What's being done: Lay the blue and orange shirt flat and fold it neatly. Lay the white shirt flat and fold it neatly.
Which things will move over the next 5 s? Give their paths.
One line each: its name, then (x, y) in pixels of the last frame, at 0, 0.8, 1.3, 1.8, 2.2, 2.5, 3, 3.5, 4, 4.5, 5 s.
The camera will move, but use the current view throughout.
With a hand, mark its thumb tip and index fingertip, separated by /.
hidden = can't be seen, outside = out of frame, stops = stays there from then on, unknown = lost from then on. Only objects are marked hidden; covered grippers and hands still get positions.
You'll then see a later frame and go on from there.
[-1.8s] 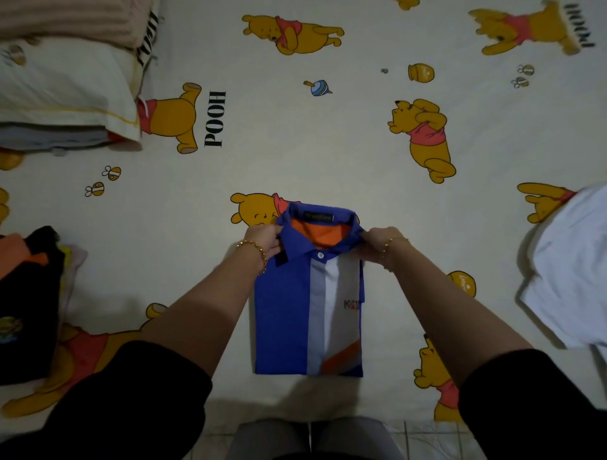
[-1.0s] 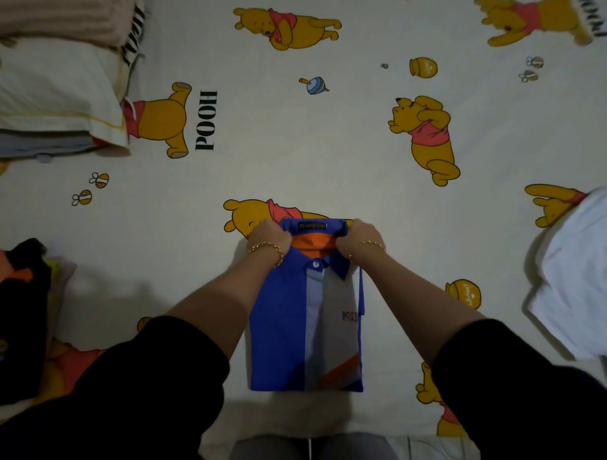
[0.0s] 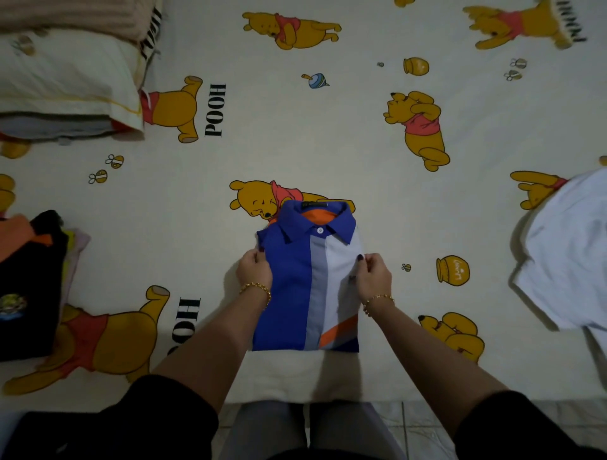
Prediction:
blue, white and orange polo shirt: (308, 280) (308, 282) (310, 288) (310, 290) (308, 286) (270, 286) (8, 277) outside outside outside outside
left hand: (259, 250)/(269, 257) (261, 284)/(263, 287) (268, 323)/(269, 334) (262, 332)/(252, 317) (271, 265)/(270, 273) (219, 263)/(230, 268) outside outside outside outside outside
right hand: (362, 256)/(360, 263) (353, 280)/(351, 299) (352, 323)/(353, 340) (354, 325)/(362, 316) (341, 262)/(343, 269) (309, 253)/(313, 254) (63, 248)/(75, 254) outside/(4, 271) outside/(21, 230) outside/(51, 231) outside

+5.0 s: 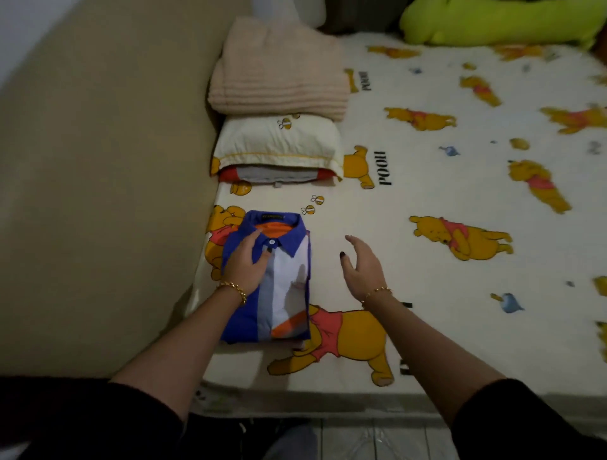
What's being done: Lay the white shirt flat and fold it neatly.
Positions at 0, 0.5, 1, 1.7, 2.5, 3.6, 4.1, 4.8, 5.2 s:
left hand: (267, 249)/(260, 230) outside outside outside outside outside unknown
right hand: (344, 254)/(348, 236) outside outside outside outside outside outside outside unknown

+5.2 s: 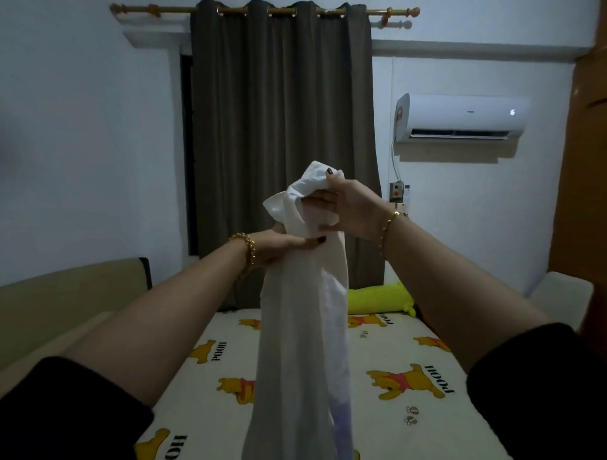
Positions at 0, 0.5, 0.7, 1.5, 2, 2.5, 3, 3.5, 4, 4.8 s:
white shirt with lavender hem: (302, 332) (299, 356) (293, 360) (333, 379) (307, 378) (350, 407) (298, 408) (285, 374) (284, 227) (299, 443)
left hand: (322, 238)/(312, 233) (282, 225)/(293, 234) (272, 227)/(272, 236) (297, 279)/(294, 284) (295, 277)/(267, 263) (241, 321)/(222, 326) (234, 393)/(241, 334) (247, 356)/(235, 339) (243, 202)/(241, 205) outside
right hand: (324, 175)/(307, 191) (297, 328)/(307, 318) (317, 308)/(317, 320) (311, 262)/(321, 260) (379, 303)/(381, 299) (369, 298)/(371, 298) (360, 329)/(361, 335) (315, 346)/(324, 341) (324, 217)/(322, 215) outside

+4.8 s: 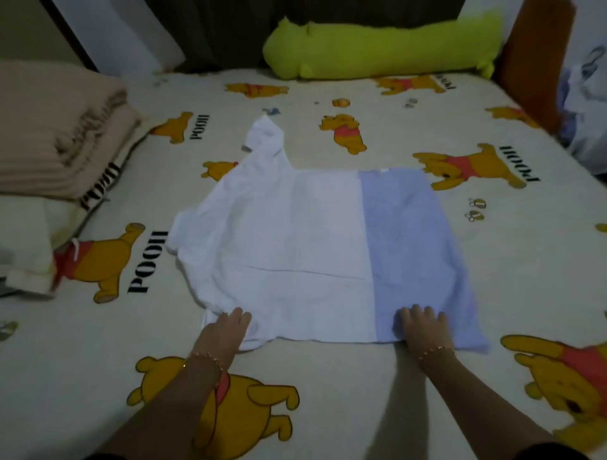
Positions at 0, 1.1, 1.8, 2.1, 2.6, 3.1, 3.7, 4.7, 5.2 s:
white shirt with lavender hem: (322, 254) (311, 367) (288, 388) (285, 402) outside outside outside (245, 433) (274, 368)
left hand: (222, 365)/(247, 330) outside outside outside outside outside outside outside (89, 406)/(89, 431)
right hand: (419, 344)/(416, 338) outside outside outside outside outside outside outside/(165, 457) (170, 319)/(166, 315)

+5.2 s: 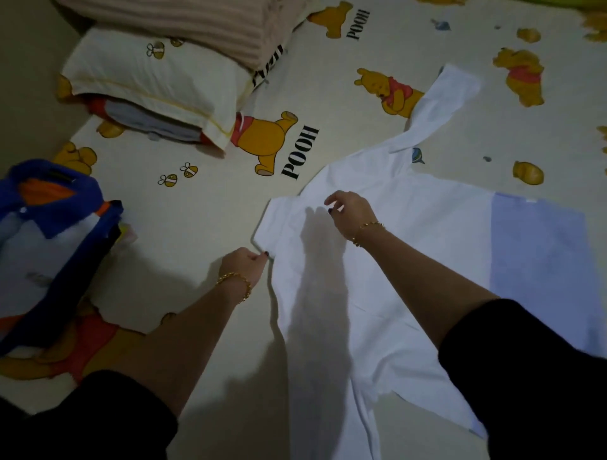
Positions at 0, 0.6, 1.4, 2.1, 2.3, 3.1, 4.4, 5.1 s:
white shirt with lavender hem: (417, 280) (397, 273) (403, 289) (407, 297) (411, 303) (421, 292) (405, 237) (387, 198)
left hand: (264, 250)/(260, 266) (258, 230)/(254, 243) (275, 270)/(265, 261) (360, 389)/(370, 366) (365, 401)/(364, 379) (407, 244)/(404, 238) (402, 136)/(396, 129) (395, 114)/(383, 107)
right hand: (333, 208)/(327, 204) (305, 189)/(301, 179) (355, 255)/(350, 244) outside/(507, 441) outside (520, 290)/(514, 285) (445, 146)/(441, 146) (427, 90)/(431, 96)

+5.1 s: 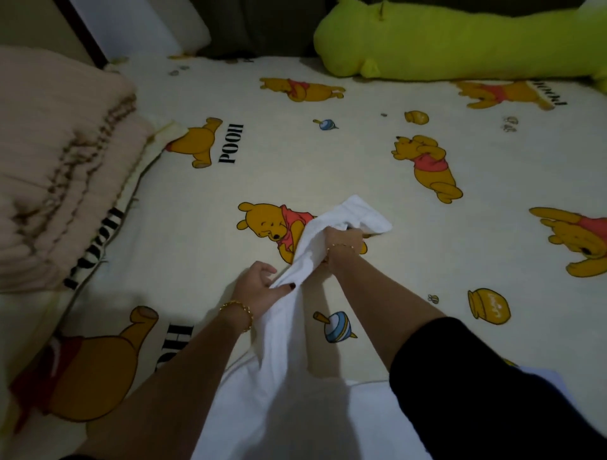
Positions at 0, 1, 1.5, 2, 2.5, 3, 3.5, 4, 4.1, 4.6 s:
white shirt with lavender hem: (318, 432) (284, 391) (299, 373) (322, 407) outside outside outside outside outside outside
left hand: (293, 283)/(276, 272) (260, 259)/(257, 268) (301, 249)/(296, 248) (286, 258)/(280, 258) (131, 458)/outside outside outside outside outside outside
right hand: (327, 230)/(336, 229) (293, 211)/(292, 196) (356, 205)/(358, 212) (380, 225)/(383, 226) (258, 354)/(255, 331) (161, 442)/(163, 406) outside outside outside outside

